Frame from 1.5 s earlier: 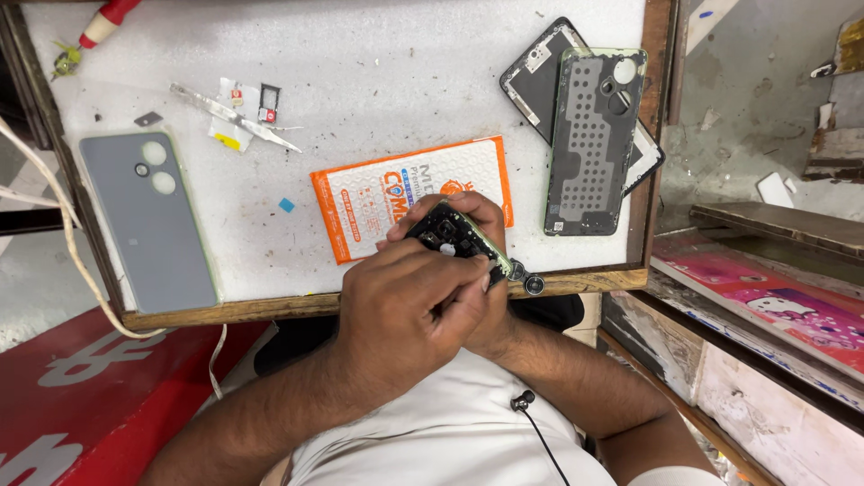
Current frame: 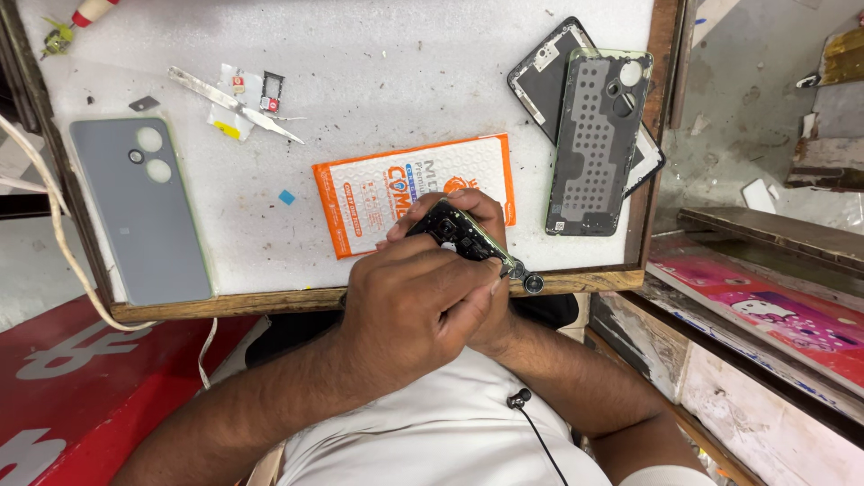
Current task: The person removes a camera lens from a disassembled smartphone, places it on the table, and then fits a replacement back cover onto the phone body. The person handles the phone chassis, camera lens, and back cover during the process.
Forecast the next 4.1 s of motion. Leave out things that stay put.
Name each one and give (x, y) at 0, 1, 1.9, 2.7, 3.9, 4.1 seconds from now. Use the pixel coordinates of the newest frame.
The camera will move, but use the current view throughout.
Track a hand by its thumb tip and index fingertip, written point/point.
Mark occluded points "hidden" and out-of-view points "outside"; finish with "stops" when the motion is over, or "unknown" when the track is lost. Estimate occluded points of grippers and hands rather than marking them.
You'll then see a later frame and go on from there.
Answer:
opened smartphone chassis: (462, 240) (459, 238) (426, 321) (428, 343) (429, 354) (428, 354)
left hand: (484, 287)/(488, 270) (481, 286)/(485, 265) (439, 271)/(469, 233) (399, 245)/(412, 197) (434, 298)/(444, 279) (436, 303)/(439, 281)
right hand: (433, 273)/(451, 209) (452, 278)/(444, 204) (423, 305)/(409, 279) (427, 334)/(391, 254) (418, 342)/(398, 303) (420, 344)/(396, 301)

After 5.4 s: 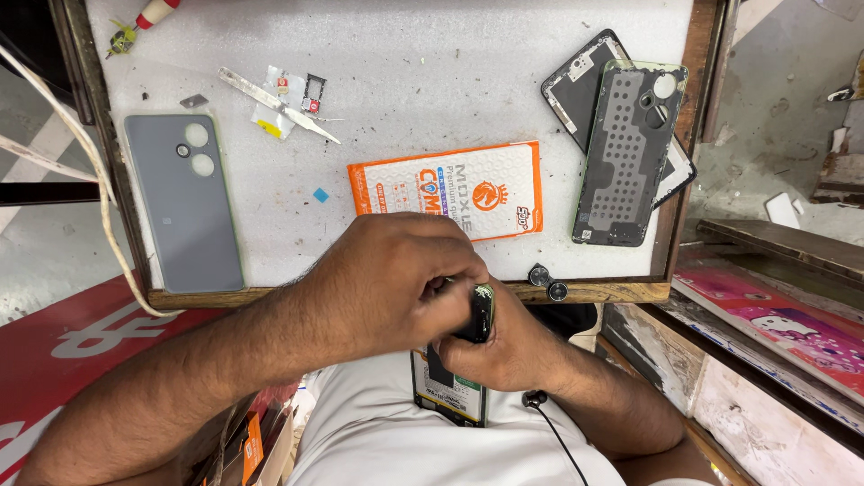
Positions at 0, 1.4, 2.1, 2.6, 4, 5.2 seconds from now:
opened smartphone chassis: (454, 358) (452, 357) (453, 365) (461, 398) (515, 254) (512, 255)
thin metal blade: hidden hidden hidden hidden (516, 247) (535, 274)
left hand: (462, 295)/(468, 279) (466, 299)/(464, 280) (458, 320)/(477, 290) (480, 335)/(493, 314) (499, 266)/(505, 237) (528, 304)/(521, 294)
right hand: (446, 345)/(426, 309) (446, 343)/(426, 293) (448, 347)/(429, 317) (432, 342)/(428, 261) (485, 259)/(521, 191) (530, 276)/(526, 203)

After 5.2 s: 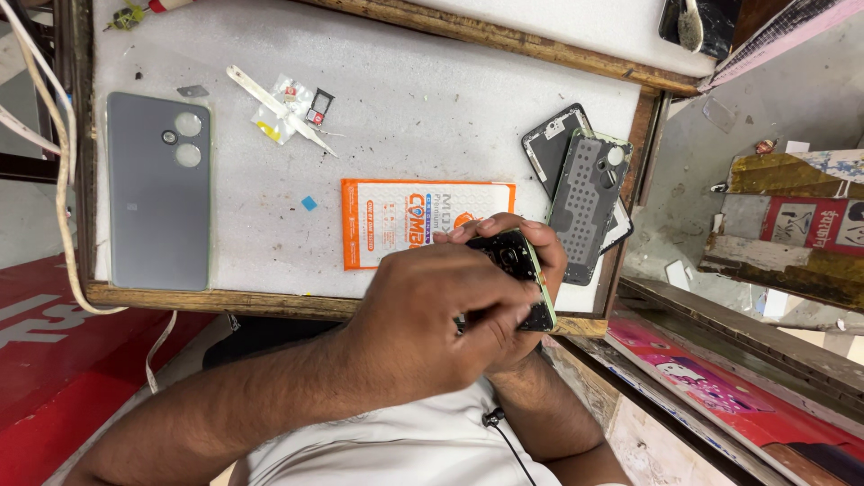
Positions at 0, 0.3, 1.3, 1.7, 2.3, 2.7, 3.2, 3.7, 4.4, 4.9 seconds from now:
opened smartphone chassis: (510, 277) (505, 274) (507, 275) (507, 273) (505, 274) (505, 274) (517, 286) (461, 369) (471, 375) (534, 313)
left hand: (527, 319)/(522, 310) (525, 306)/(521, 293) (515, 303)/(514, 287) (522, 317)/(522, 302) (524, 309)/(522, 297) (523, 308)/(520, 296) (514, 319)/(533, 289) (527, 302)/(527, 280) (449, 276)/(455, 250) (519, 325)/(523, 297)
right hand: (526, 296)/(525, 233) (527, 295)/(521, 229) (528, 285)/(526, 228) (520, 293)/(525, 229) (524, 293)/(523, 231) (527, 293)/(521, 230) (482, 297)/(511, 229) (479, 349)/(457, 303) (474, 360)/(446, 288) (509, 308)/(538, 251)

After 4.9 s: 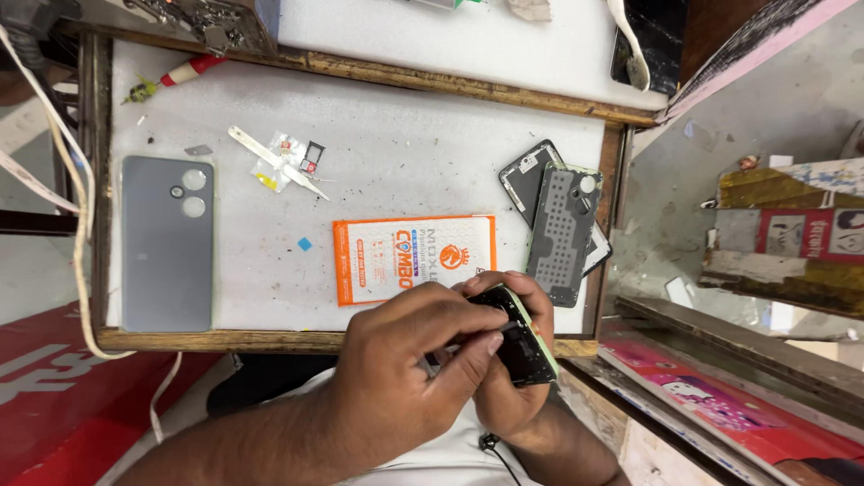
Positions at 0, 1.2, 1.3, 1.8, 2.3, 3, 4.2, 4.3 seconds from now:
opened smartphone chassis: (513, 337) (501, 328) (503, 330) (502, 329) (499, 318) (468, 383) (459, 401) (456, 401)
thin metal blade: (505, 327) (468, 307) (468, 306) (467, 310) (489, 329) hidden hidden hidden
left hand: (493, 349)/(494, 323) (483, 325)/(484, 311) (483, 328)/(485, 312) (490, 333)/(489, 317) (500, 345)/(499, 333) (477, 339)/(501, 312) (390, 267)/(401, 239) (386, 271)/(390, 248)
right hand: (489, 334)/(512, 278) (483, 323)/(506, 270) (489, 326)/(509, 271) (488, 330)/(509, 273) (517, 330)/(514, 266) (484, 371)/(477, 300) (457, 382)/(432, 317) (456, 386)/(428, 322)

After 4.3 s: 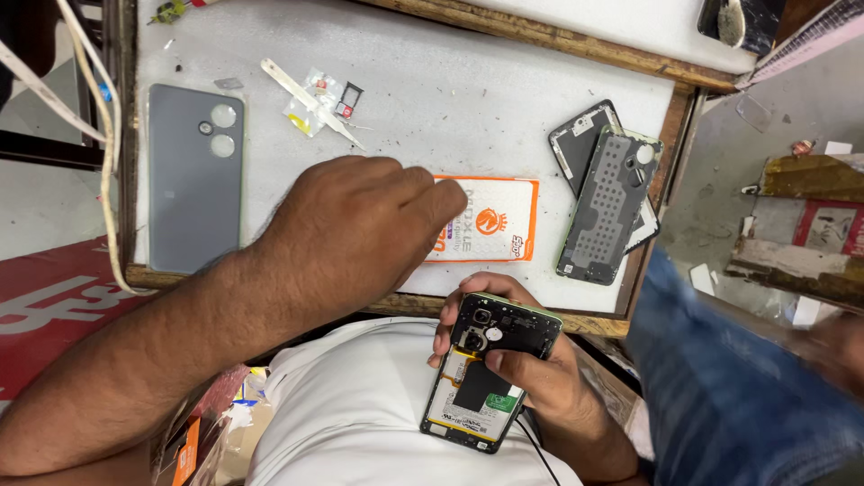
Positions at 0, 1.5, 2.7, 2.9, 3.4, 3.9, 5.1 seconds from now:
opened smartphone chassis: (489, 374) (473, 373) (514, 353) (607, 460) (514, 350) (499, 317) (522, 302)
small beige wiping cloth: hidden hidden hidden outside outside (581, 228) (542, 206)
left hand: (428, 231)/(436, 205) (459, 309)/(459, 293) (368, 193)/(379, 164) (344, 176)/(348, 167) (545, 11)/outside (525, 225)/(562, 218) (508, 209)/(510, 194)
right hand: (490, 359)/(464, 289) (478, 361)/(445, 299) (533, 340)/(515, 237) (556, 468)/(575, 394) (591, 258)/(517, 252) (565, 244)/(505, 235) (627, 241)/(534, 170)

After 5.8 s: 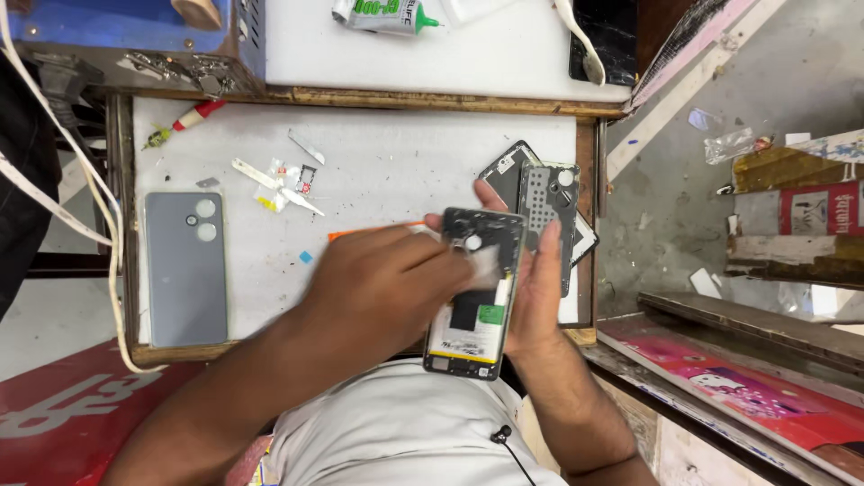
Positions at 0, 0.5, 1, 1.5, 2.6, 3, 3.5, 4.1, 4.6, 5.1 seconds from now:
opened smartphone chassis: (474, 294) (468, 324) (473, 322) (489, 266) (422, 251) stops
gray phone back cover: (186, 270) (186, 270) (186, 270) (186, 270) (186, 270) (186, 270) (172, 258) (341, 292) (373, 278) (365, 272)
black dual camera lens piece: (484, 335) (484, 335) (484, 335) (484, 335) (484, 335) (484, 335) (484, 335) (507, 331) (463, 341) (440, 326)
small beige wiping cloth: (482, 269) (509, 232) (462, 156) (477, 138) stops
left hand: (448, 289)/(456, 274) (474, 250)/(492, 233) (410, 162)/(444, 123) (427, 283)/(445, 253) (149, 232)/(140, 240) (184, 265)/(130, 237) (191, 288)/(84, 223) (314, 322)/(312, 302) (339, 277)/(327, 238) (427, 359)/(433, 342)
right hand: (562, 222)/(477, 187) (554, 236)/(436, 246) (560, 245)/(451, 221) (590, 239)/(535, 176) (514, 316)/(522, 301) (527, 306)/(531, 298) (594, 268)/(593, 256) (505, 359)/(520, 326) (476, 363)/(492, 320) (470, 359)/(482, 315)

